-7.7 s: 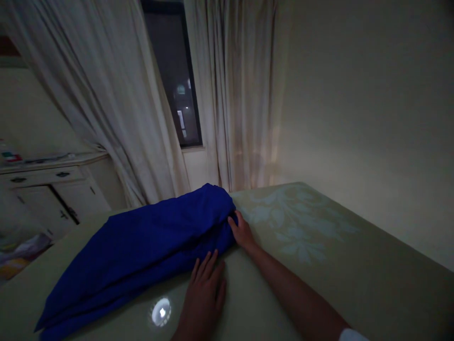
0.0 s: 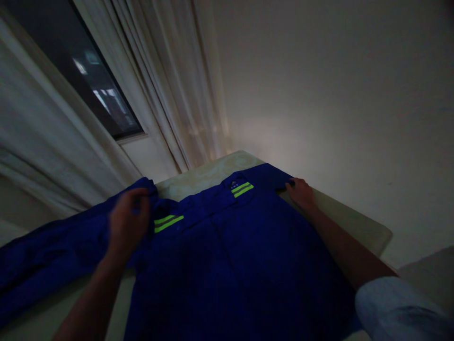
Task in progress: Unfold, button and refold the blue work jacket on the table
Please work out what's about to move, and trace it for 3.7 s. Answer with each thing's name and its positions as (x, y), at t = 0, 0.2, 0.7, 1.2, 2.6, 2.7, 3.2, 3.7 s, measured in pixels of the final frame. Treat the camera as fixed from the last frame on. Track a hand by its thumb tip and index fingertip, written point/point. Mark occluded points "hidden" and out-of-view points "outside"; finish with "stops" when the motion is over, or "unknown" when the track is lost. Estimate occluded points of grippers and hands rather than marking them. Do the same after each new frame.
blue work jacket with reflective stripes: (231, 256) (238, 250) (231, 245) (236, 247) (230, 269) (229, 270) (229, 290) (228, 312)
left hand: (178, 203)/(173, 195) (198, 214)/(199, 211) (196, 191)/(195, 187) (203, 202)/(201, 198) (201, 217)/(202, 206) (202, 217)/(202, 206) (204, 217)/(201, 206) outside
right hand: (286, 183)/(289, 179) (288, 184)/(289, 182) (286, 185)/(287, 183) (286, 185)/(287, 184) (205, 208)/(207, 208) (209, 215)/(210, 216) outside outside

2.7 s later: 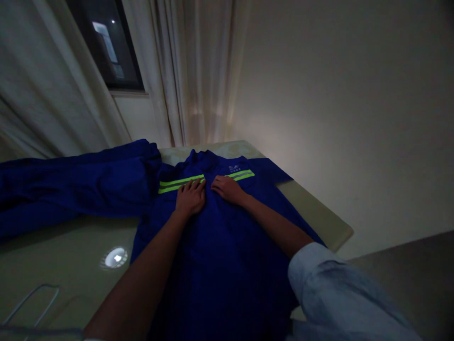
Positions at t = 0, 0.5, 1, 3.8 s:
blue work jacket with reflective stripes: (221, 239) (227, 251) (232, 263) (223, 223)
left hand: (204, 190)/(204, 180) (208, 190)/(204, 180) outside (175, 206)/(178, 203)
right hand: (212, 190)/(212, 191) outside outside (204, 157)/(206, 149)

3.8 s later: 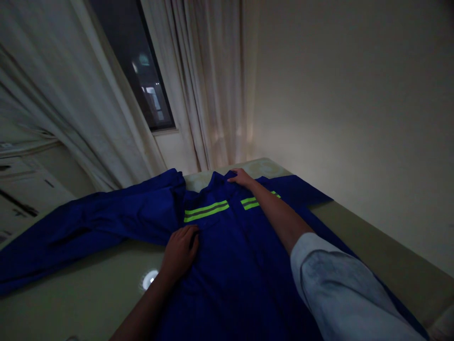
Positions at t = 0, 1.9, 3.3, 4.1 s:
blue work jacket with reflective stripes: (248, 256) (249, 265) (240, 271) (242, 269)
left hand: (197, 235)/(201, 231) (200, 181)/(188, 168) (174, 212)/(190, 213) (198, 223)/(188, 204)
right hand: (224, 181)/(226, 173) (315, 193)/(319, 191) (251, 239)/(244, 230) (266, 203)/(269, 194)

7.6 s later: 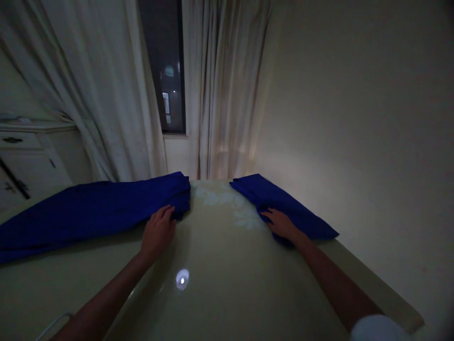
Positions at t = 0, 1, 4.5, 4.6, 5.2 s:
blue work jacket with reflective stripes: (284, 208) (276, 189) stops
blue work jacket with reflective stripes: hidden (194, 284) (226, 260) (226, 255) (223, 251)
left hand: (173, 220)/(174, 209) (153, 241)/(133, 227) (202, 187)/(199, 189) (200, 179)/(200, 180) (208, 199)/(207, 200)
right hand: (263, 221)/(258, 214) (254, 233)/(249, 225) (301, 214)/(306, 212) stops

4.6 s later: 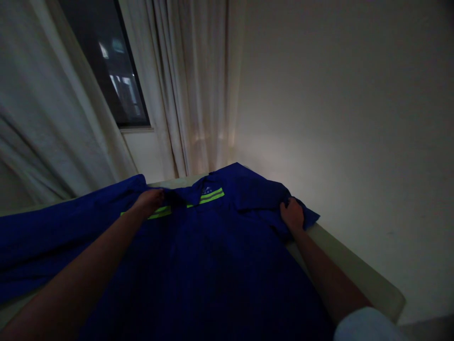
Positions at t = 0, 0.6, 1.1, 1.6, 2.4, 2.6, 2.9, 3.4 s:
blue work jacket with reflective stripes: (202, 270) (200, 264) (193, 263) (186, 263) (184, 266) (183, 265) (184, 263) (185, 245)
left hand: (160, 182)/(162, 183) (177, 204)/(177, 205) (178, 205)/(175, 201) (171, 209)/(173, 197) (177, 206)/(173, 197) stops
right hand: (283, 202)/(287, 199) (283, 202)/(287, 199) (264, 189)/(267, 187) (171, 199)/(180, 197) (179, 197)/(178, 199) (179, 197)/(178, 200) (175, 198)/(177, 198) (180, 196)/(179, 197)

